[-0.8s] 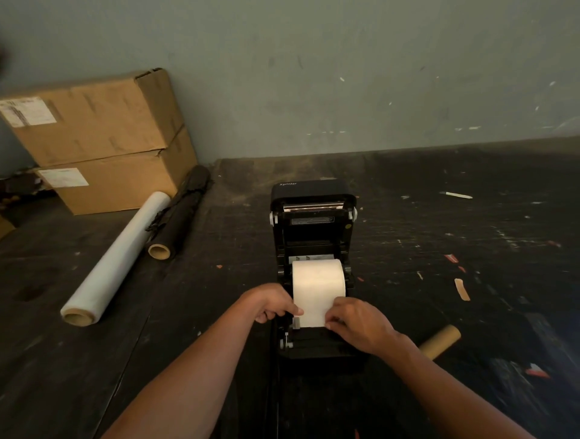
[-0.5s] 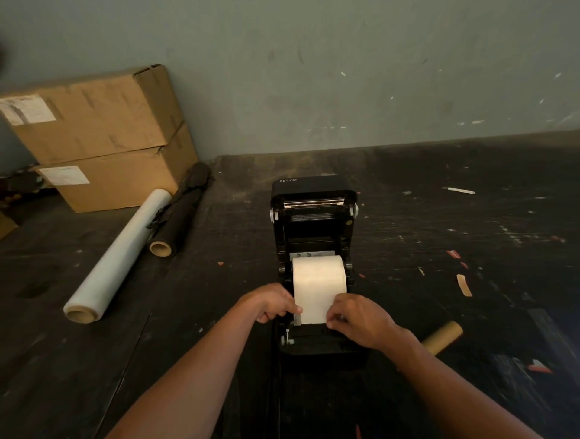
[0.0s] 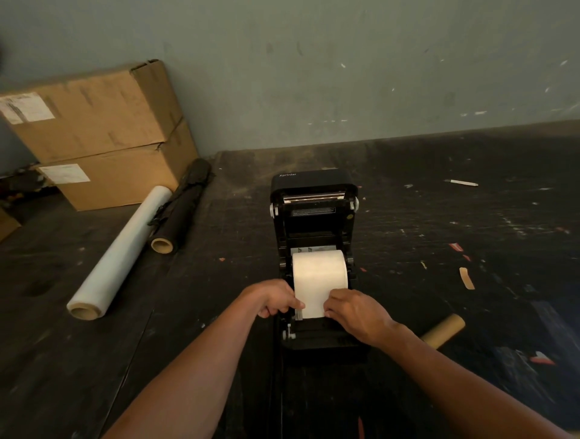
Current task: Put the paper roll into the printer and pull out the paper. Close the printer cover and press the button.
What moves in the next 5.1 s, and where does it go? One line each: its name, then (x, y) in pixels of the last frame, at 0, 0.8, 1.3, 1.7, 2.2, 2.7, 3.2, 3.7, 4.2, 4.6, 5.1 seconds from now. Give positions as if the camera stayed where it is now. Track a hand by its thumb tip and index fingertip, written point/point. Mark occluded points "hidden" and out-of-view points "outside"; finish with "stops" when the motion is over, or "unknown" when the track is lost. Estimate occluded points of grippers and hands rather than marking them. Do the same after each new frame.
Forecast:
white label paper roll: (320, 281) (321, 279) (321, 279) (320, 280) (321, 285) (323, 290) (325, 301) (327, 312) (328, 315) (332, 367) (332, 367)
left hand: (302, 305)/(294, 310) (307, 315)/(306, 315) (306, 318)/(306, 317) (314, 317)/(306, 323) (299, 327)/(302, 328) (302, 340)/(305, 343) (305, 363)/(306, 363) (311, 394)/(312, 392) (320, 402)/(315, 383) (282, 200)/(270, 172) (289, 191)/(274, 179)
right hand: (325, 311)/(321, 308) (325, 313)/(322, 310) (325, 313)/(323, 311) (332, 318)/(326, 313) (338, 329)/(331, 323) (346, 336)/(339, 334) (353, 359)/(345, 356) (360, 392)/(352, 388) (353, 396)/(352, 377) (352, 211)/(355, 187) (335, 205)/(349, 175)

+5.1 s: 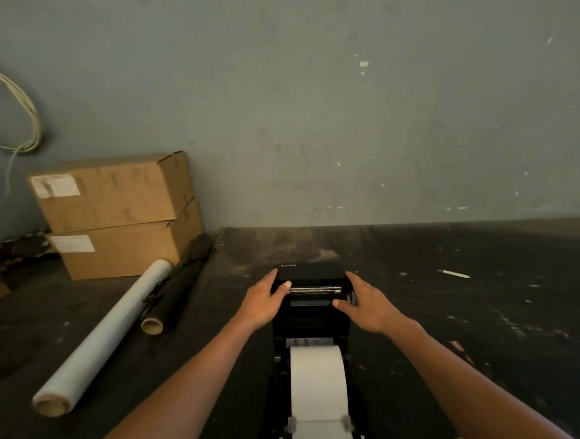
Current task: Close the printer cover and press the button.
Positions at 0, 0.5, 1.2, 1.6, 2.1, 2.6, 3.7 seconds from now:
black printer cover: (313, 293) (318, 319) (320, 383) (319, 389) stops
left hand: (289, 282)/(275, 268) (270, 319)/(273, 315) (283, 398)/(274, 380) (295, 368)/(281, 358) (296, 372)/(285, 360) (295, 370)/(283, 359) (295, 372)/(279, 359)
right hand: (333, 300)/(346, 270) (371, 318)/(364, 322) (362, 385)/(370, 371) (350, 375)/(363, 353) (356, 378)/(363, 355) stops

